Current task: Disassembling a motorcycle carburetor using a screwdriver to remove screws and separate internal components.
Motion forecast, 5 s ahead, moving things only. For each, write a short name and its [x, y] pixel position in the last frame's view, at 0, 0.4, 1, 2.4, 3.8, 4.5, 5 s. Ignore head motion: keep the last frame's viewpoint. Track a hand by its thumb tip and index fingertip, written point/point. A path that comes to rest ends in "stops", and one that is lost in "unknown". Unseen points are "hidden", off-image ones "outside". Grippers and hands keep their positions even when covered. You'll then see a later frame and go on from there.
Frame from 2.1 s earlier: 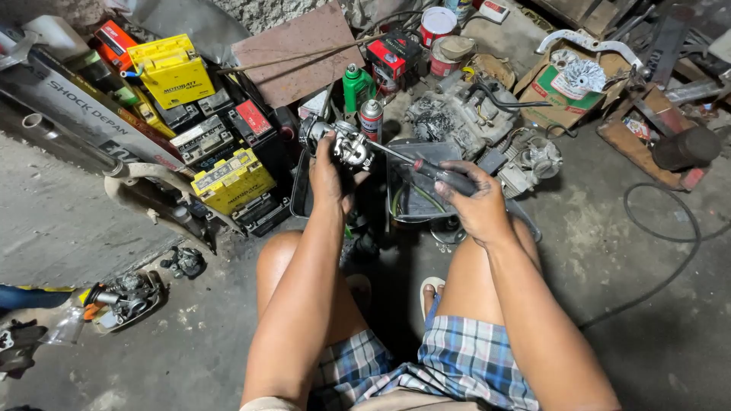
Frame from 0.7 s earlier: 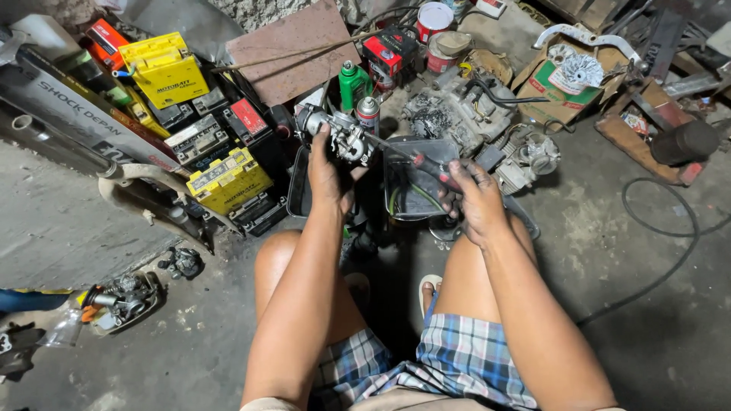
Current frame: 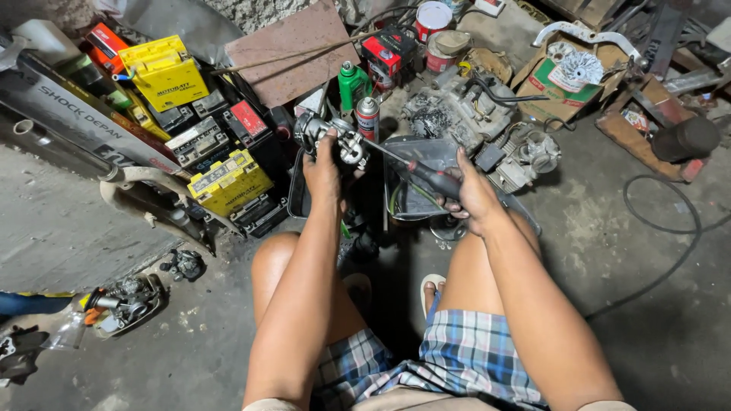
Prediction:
right hand: [460, 147]/[439, 181] [444, 165]/[440, 181] [459, 152]/[444, 156] [462, 152]/[457, 157] [462, 152]/[454, 159] [456, 158]/[465, 152] [456, 157]/[459, 153]

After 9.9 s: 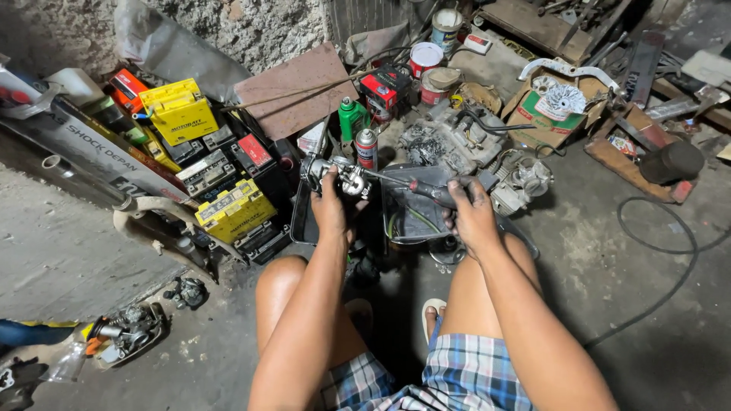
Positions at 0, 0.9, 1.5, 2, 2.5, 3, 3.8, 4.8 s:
right hand: [454, 184]/[450, 185] [451, 184]/[451, 180] [448, 192]/[448, 191] [448, 181]/[439, 190] [445, 187]/[445, 187] [442, 193]/[452, 181] stops

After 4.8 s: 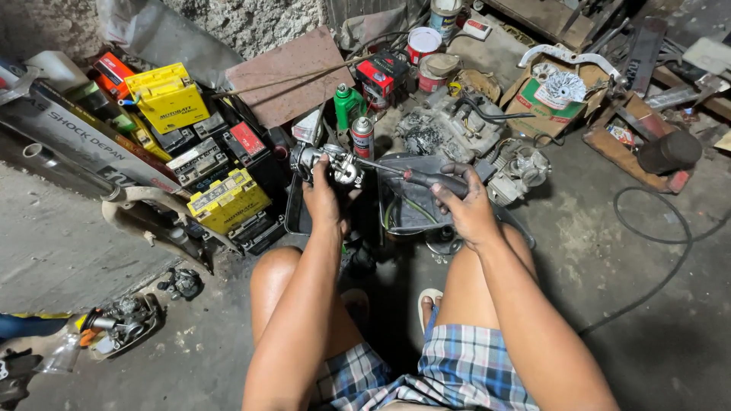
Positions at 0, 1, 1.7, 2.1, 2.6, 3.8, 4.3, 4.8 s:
right hand: [435, 186]/[444, 171] [442, 175]/[438, 176] [460, 169]/[450, 170] [452, 170]/[448, 172] [442, 178]/[449, 171] [445, 176]/[446, 171] [440, 181]/[444, 172] [439, 180]/[443, 172]

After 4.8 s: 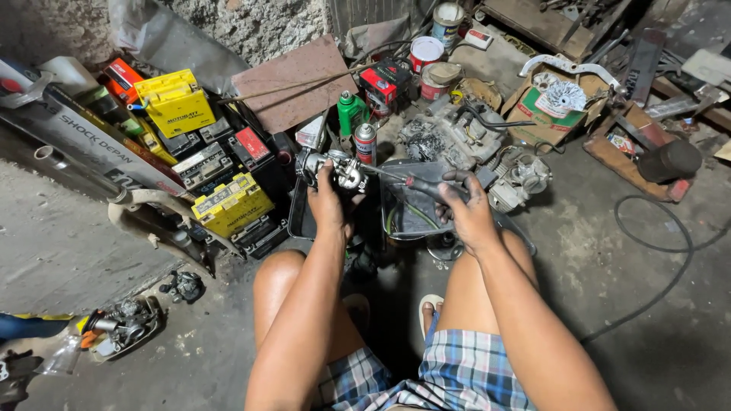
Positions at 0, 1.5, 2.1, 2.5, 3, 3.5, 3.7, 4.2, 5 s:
right hand: [441, 185]/[445, 177] [455, 176]/[450, 181] [440, 186]/[446, 178] [442, 184]/[446, 178] [448, 179]/[449, 179] [455, 175]/[449, 179] [449, 181]/[450, 178] [451, 177]/[449, 179] [445, 182]/[446, 178]

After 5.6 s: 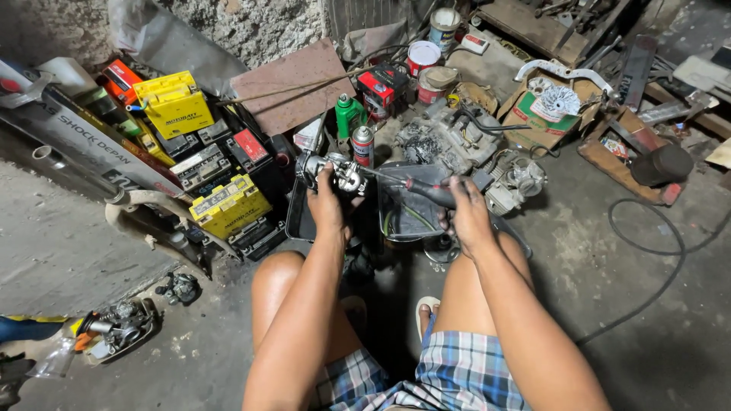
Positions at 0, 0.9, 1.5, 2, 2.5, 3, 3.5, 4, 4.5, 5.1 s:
right hand: [453, 178]/[444, 183] [439, 184]/[445, 176] [437, 190]/[444, 178] [449, 181]/[442, 182] [443, 185]/[446, 177] stops

